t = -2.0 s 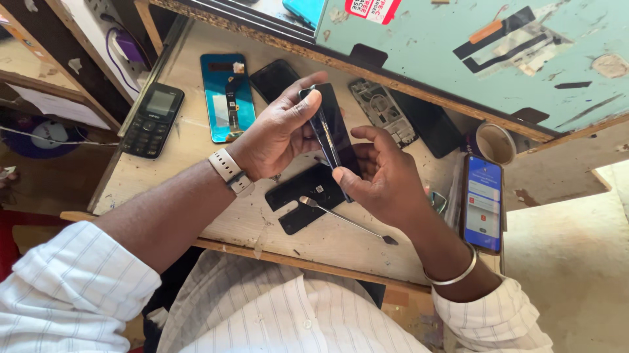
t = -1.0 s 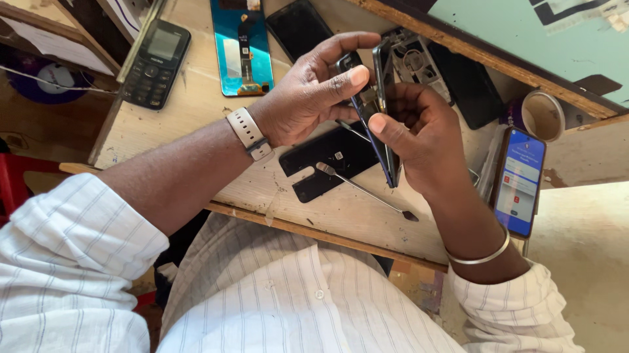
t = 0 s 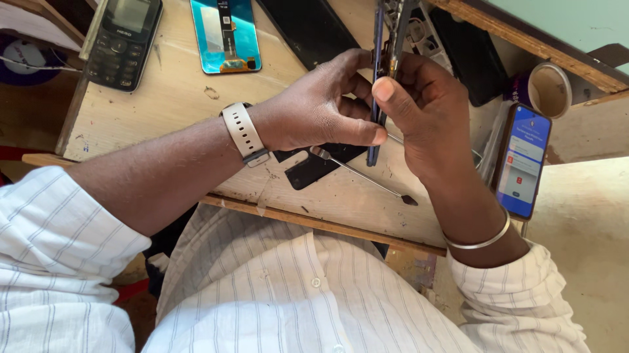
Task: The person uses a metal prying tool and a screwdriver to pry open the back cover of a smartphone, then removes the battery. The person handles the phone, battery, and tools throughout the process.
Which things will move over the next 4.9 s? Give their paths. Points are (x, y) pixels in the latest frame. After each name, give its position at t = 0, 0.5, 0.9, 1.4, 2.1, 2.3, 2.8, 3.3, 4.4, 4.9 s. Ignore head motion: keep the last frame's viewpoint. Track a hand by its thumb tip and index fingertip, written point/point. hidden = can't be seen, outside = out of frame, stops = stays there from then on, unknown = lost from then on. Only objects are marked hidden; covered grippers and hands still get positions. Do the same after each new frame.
smartphone body with black screen and battery: (396, 54) (434, 43) (421, 52) hidden hidden hidden hidden hidden hidden hidden
black phone inner back frame: (376, 74) (392, 69) (379, 56) (355, 46) (340, 41) (336, 40) (337, 42) (338, 43) (334, 35) (335, 30)
silver precision screwdriver: hidden hidden hidden (399, 111) (413, 112) (401, 116) (393, 118) (383, 115) (378, 114) (388, 112)
left hand: (382, 136)/(390, 62) (375, 106)/(377, 54) (358, 76)/(356, 42) (344, 59)/(333, 32) (333, 46)/(316, 27) (328, 42)/(308, 26) (331, 43)/(308, 28) (337, 40)/(310, 31) (326, 41)/(303, 25) (328, 36)/(303, 18)
right hand: (385, 88)/(380, 67) (428, 72)/(389, 57) (438, 47)/(393, 55) (395, 126)/(401, 110) (413, 102)/(426, 109) (402, 113)/(413, 115) (388, 115)/(400, 113) (378, 121)/(383, 109) (378, 129)/(384, 116) (384, 116)/(388, 93)

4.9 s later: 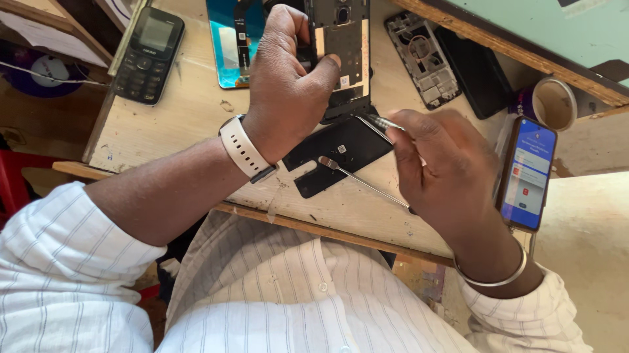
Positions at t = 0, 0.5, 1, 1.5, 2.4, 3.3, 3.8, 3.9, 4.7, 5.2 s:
smartphone body with black screen and battery: hidden hidden hidden hidden hidden (427, 71) (419, 85) (417, 89) (407, 121) (389, 92)
black phone inner back frame: (343, 49) (341, 44) (344, 46) (347, 48) (358, 48) (375, 93) (316, 79) (322, 96) (346, 67) (346, 67)
silver precision screwdriver: (393, 126) (397, 116) (390, 116) (393, 119) (410, 110) hidden hidden hidden hidden hidden
left hand: (337, 54)/(314, 39) (333, 49)/(308, 33) (337, 54)/(315, 36) (339, 61)/(318, 47) (344, 60)/(333, 32) (351, 66)/(358, 69) (316, 45)/(319, 58) (320, 60)/(317, 74) (379, 119)/(378, 26) (391, 136)/(406, 72)
right hand: (390, 129)/(393, 107) (404, 127)/(409, 122) (395, 121)/(397, 118) (390, 132)/(392, 107) (406, 111)/(407, 103) (397, 101)/(386, 96) (453, 91)/(432, 79) (453, 91)/(427, 78) (418, 109)/(394, 114) (402, 104)/(375, 99)

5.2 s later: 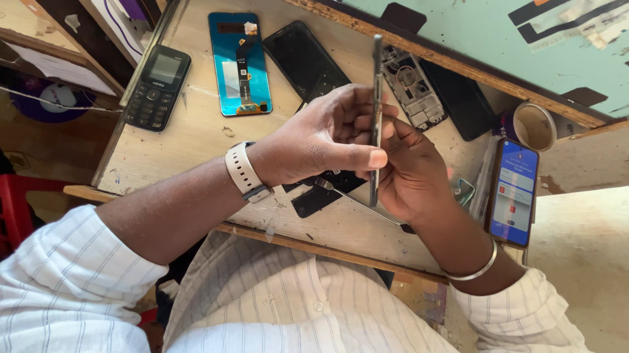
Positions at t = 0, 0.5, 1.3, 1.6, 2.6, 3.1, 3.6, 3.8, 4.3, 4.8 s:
smartphone body with black screen and battery: (376, 121) (368, 122) (374, 148) (374, 148) (375, 146) (375, 145) (374, 144) (374, 144) (375, 138) (374, 137)
left hand: (377, 161)/(392, 103) (371, 151)/(384, 119) (374, 176)/(389, 140) (374, 175)/(388, 141) (378, 173)/(387, 139) (376, 174)/(385, 139) (371, 175)/(386, 136) (371, 177)/(380, 126) (374, 182)/(372, 105) (374, 180)/(372, 105)
right hand: (389, 131)/(365, 127) (393, 151)/(388, 147) (392, 163)/(385, 161) stops

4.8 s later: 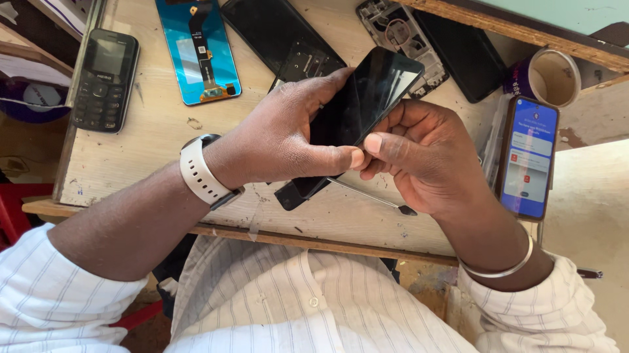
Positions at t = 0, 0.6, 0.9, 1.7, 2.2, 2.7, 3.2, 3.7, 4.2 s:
left hand: (359, 164)/(355, 72) (356, 163)/(355, 69) (361, 162)/(357, 65) (366, 162)/(355, 58) (364, 160)/(351, 59) (363, 158)/(351, 57) (362, 161)/(347, 62) stops
right hand: (380, 139)/(370, 137) (379, 138)/(371, 135) (380, 136)/(370, 134) (382, 135)/(374, 133) (383, 133)/(373, 132) (382, 130)/(370, 109) (381, 133)/(366, 101) (378, 137)/(363, 105) (374, 137)/(361, 107)

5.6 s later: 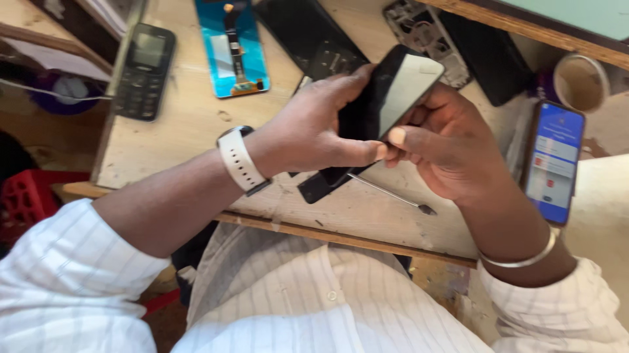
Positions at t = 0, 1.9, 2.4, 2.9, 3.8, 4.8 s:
smartphone body with black screen and battery: (380, 108) (374, 99) (381, 104) (360, 117) (367, 74) (358, 83)
metal prying tool: hidden (406, 149) (406, 149) (406, 149) hidden (393, 134)
left hand: (381, 154)/(374, 64) (380, 145)/(387, 67) (394, 153)/(400, 71) (373, 150)/(387, 82) (379, 123)/(375, 32) (357, 81)/(375, 86)
right hand: (402, 134)/(388, 105) outside unknown

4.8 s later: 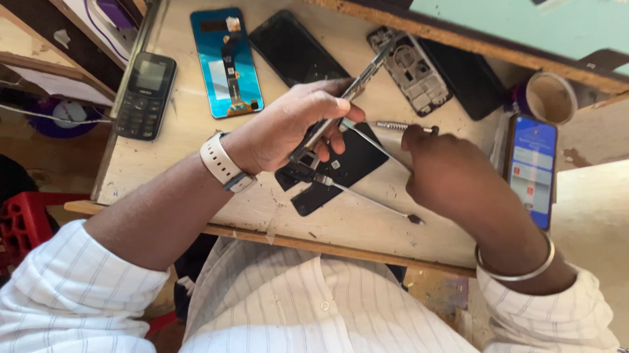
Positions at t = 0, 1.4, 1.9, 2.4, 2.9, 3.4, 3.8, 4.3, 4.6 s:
smartphone body with black screen and battery: (344, 103) (356, 116) (354, 114) (353, 113) (353, 112) (353, 111) (353, 112) (365, 128) (367, 132)
metal prying tool: (381, 149) (450, 196) (445, 199) (450, 197) (451, 192) (454, 191) (456, 189) (457, 183) (458, 181)
left hand: (342, 101)/(361, 106) (370, 150)/(365, 83) (371, 152)/(362, 84) (371, 150)/(361, 83) (370, 150)/(361, 82) (371, 151)/(362, 82) (371, 152)/(362, 82) (376, 168)/(375, 97) (378, 173)/(377, 101)
right hand: (422, 175)/(412, 147) (397, 160)/(410, 146) (393, 163)/(406, 147) (396, 162)/(409, 147) (394, 162)/(407, 146) (396, 160)/(408, 144) (400, 161)/(411, 142) (389, 155)/(384, 146) (389, 157)/(384, 147)

